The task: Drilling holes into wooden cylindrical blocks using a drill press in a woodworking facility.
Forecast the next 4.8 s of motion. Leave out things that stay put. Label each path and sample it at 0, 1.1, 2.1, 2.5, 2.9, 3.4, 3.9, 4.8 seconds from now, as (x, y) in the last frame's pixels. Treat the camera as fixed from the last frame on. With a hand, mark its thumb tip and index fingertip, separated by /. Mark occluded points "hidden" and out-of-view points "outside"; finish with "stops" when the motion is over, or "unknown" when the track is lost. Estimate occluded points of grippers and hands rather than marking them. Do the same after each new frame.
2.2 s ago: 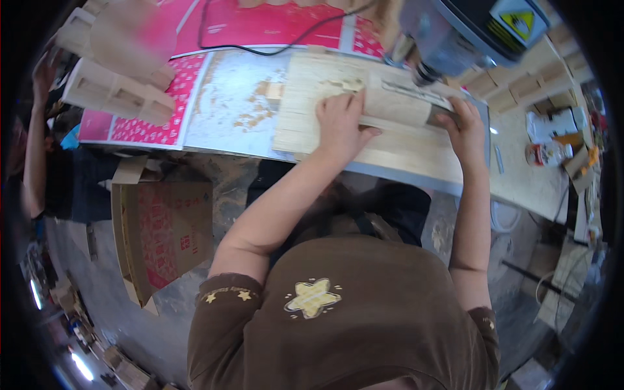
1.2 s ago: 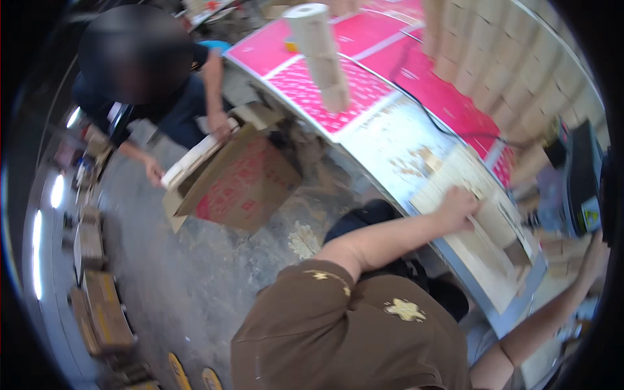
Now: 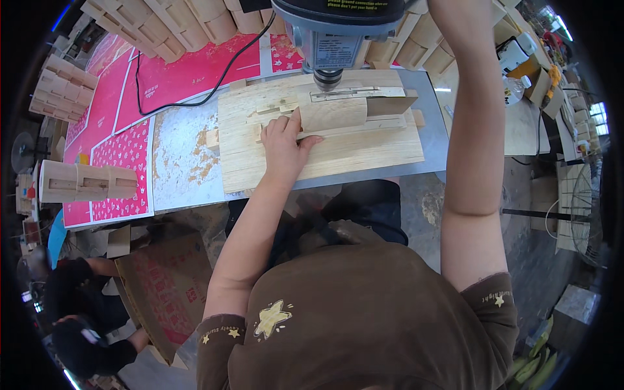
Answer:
grooved wooden cylinder block: (333, 109) (329, 113) (161, 179) (114, 190) (34, 165) (31, 174) stops
wooden drilling jig with guide arm: (377, 107) (379, 107) (331, 159) (331, 159) (332, 159) (330, 158) (328, 158) (335, 156)
left hand: (320, 141)/(300, 108) (322, 139)/(306, 109) (146, 177)/(167, 162) (116, 171)/(116, 172) unknown
right hand: outside outside (354, 151)/(354, 131) (361, 151)/(359, 132) (360, 154)/(360, 132) (359, 156)/(359, 134) (357, 155)/(357, 133) (361, 152)/(362, 131)

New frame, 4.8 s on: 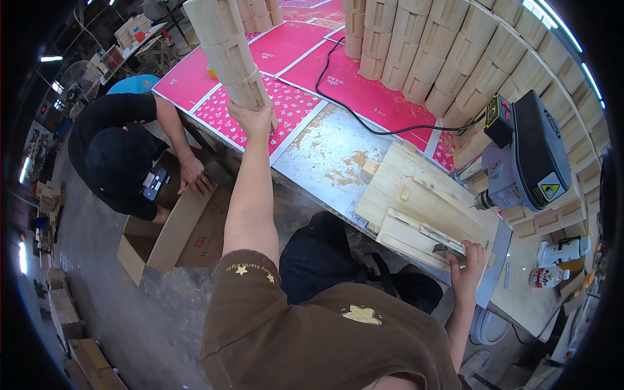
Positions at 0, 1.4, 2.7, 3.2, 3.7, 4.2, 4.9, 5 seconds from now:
grooved wooden cylinder block: hidden hidden outside outside outside (396, 209) (437, 227) (437, 227)
wooden drilling jig with guide arm: (435, 247) (437, 251) (433, 252) (429, 263) (430, 253) (441, 237) (457, 243) (458, 243)
stack of wooden cylinder blocks: (246, 88) (234, 78) (231, 71) stops
left hand: (270, 103)/(230, 98) (256, 89)/(229, 88) (327, 63)/(293, 51) (392, 5)/outside outside (396, 199)/(395, 187) (421, 178)/(415, 190) (423, 182)/(416, 194)
right hand: (451, 257)/(463, 244) (454, 262)/(466, 249) (448, 265)/(463, 252) (447, 277)/(460, 261) (444, 268)/(457, 253) (460, 247)/(469, 233) stops

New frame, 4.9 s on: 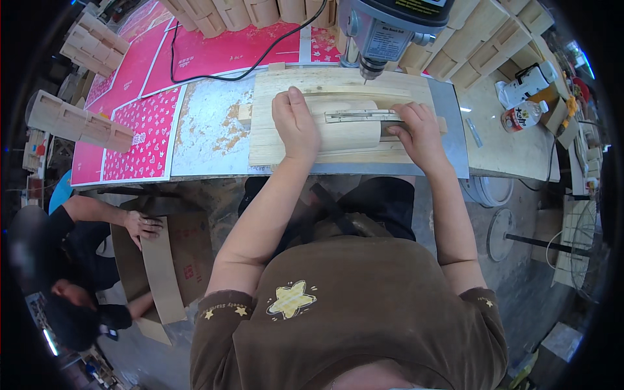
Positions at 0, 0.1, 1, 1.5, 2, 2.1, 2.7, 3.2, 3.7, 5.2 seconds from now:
grooved wooden cylinder block: (345, 127) (348, 126) (344, 103) (347, 109) (340, 100) (343, 101) (370, 103) (368, 105) (364, 103) (343, 103)
wooden drilling jig with guide arm: (386, 129) (388, 127) (387, 107) (391, 114) (385, 103) (387, 105) (411, 109) (404, 109) (406, 107) (382, 108)
drill press metal feed lever: hidden hidden hidden hidden (429, 61) (430, 62) (459, 20) (429, 68) (447, 18) hidden
left hand: (292, 89)/(301, 104) (301, 92)/(306, 107) (329, 133)/(319, 104) (326, 135)/(324, 112) (320, 126)/(320, 104) (323, 128)/(323, 105) (346, 129)/(346, 106) (344, 129)/(344, 107) (351, 126)/(340, 104) (326, 131)/(312, 98)
right hand: (392, 129)/(395, 110) (396, 130)/(397, 111) (400, 95)/(412, 72) outside (424, 89)/(420, 81) (419, 91)/(418, 83) outside (419, 95)/(418, 91) outside (392, 101)/(397, 80)

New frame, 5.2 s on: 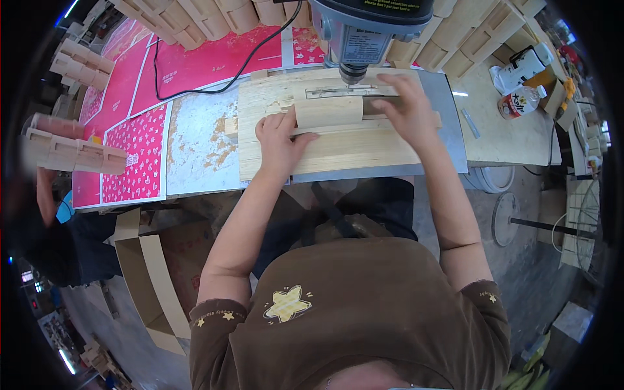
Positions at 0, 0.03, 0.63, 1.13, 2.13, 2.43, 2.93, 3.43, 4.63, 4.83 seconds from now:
grooved wooden cylinder block: (329, 106) (328, 106) (326, 108) (326, 107) (348, 105) (350, 104) (278, 142) (291, 148) (331, 107) (328, 107)
wooden drilling jig with guide arm: (371, 107) (371, 106) (371, 106) (372, 106) (392, 104) (394, 105) (370, 137) (368, 146) (377, 106) (375, 106)
drill press metal feed lever: hidden hidden (424, 45) (430, 44) (431, 38) (428, 9) hidden hidden hidden (443, 18)
left hand: (314, 137)/(296, 104) (313, 137)/(297, 105) (312, 138)/(297, 107) (312, 138)/(297, 108) (331, 133)/(318, 105) (334, 130)/(321, 107) (260, 158)/(250, 156) (264, 134)/(262, 153) (319, 137)/(300, 105) (317, 137)/(299, 105)
right hand: (379, 100)/(382, 78) (386, 94)/(390, 72) (448, 56)/(441, 52) (450, 41)/(440, 44) (444, 32)/(442, 31) outside (399, 134)/(406, 117) (399, 141)/(405, 123) outside outside

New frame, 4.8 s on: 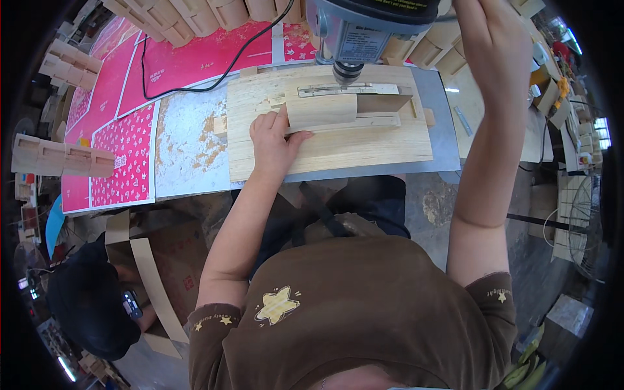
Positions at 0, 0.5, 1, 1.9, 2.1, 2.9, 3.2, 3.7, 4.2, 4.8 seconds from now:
grooved wooden cylinder block: (321, 104) (322, 105) (351, 104) (354, 100) (355, 98) (117, 150) (96, 146) (109, 152) stops
grooved wooden cylinder block: hidden hidden hidden hidden hidden outside outside outside (134, 3) (280, 142)
wooden drilling jig with guide arm: (369, 104) (369, 105) (396, 105) (399, 103) (399, 102) (373, 133) (373, 136) (375, 144) (368, 145) (364, 137)
drill press metal feed lever: (446, 19) (416, 62) (451, 23) hidden hidden hidden hidden hidden hidden hidden
left hand: (309, 135)/(291, 103) (310, 136)/(291, 103) (333, 131)/(317, 100) (338, 130)/(317, 103) (338, 126)/(317, 102) (116, 154)/(111, 148) (113, 134)/(100, 134) outside/(126, 11) (153, 3)/(121, 12) (269, 169)/(265, 117)
right hand: outside (410, 90)/(411, 85) outside/(454, 7) outside (427, 50)/(427, 31) (413, 138)/(416, 124) (412, 143)/(416, 129) (415, 150)/(419, 136) (412, 151)/(415, 137) (398, 136)/(399, 120)

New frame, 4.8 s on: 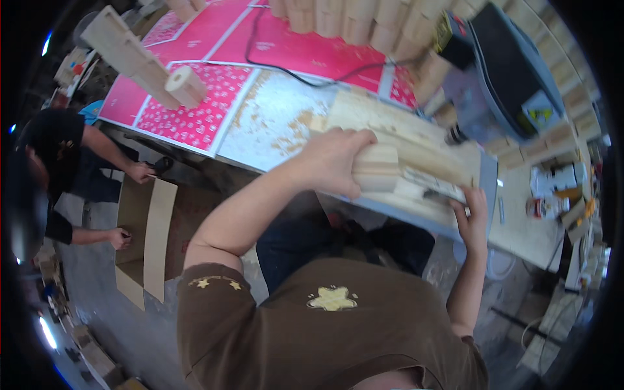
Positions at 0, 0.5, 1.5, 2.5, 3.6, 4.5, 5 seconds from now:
grooved wooden cylinder block: (372, 167) (370, 168) (423, 177) (419, 188) (413, 150) (416, 149) (433, 160)
wooden drilling jig with guide arm: (427, 192) (425, 187) (451, 198) (452, 207) (447, 168) (450, 169) (464, 178)
left hand: (351, 185)/(366, 139) (353, 179)/(373, 140) (397, 199)/(393, 166) (388, 201)/(387, 172) (381, 168)/(387, 142) (382, 168)/(390, 140) (399, 174)/(407, 148)
right hand: (453, 202)/(460, 189) (450, 194)/(458, 180) (457, 203)/(466, 188) (458, 209)/(465, 195) (570, 90)/(566, 77) (486, 169)/(487, 156) (544, 81)/(540, 79)

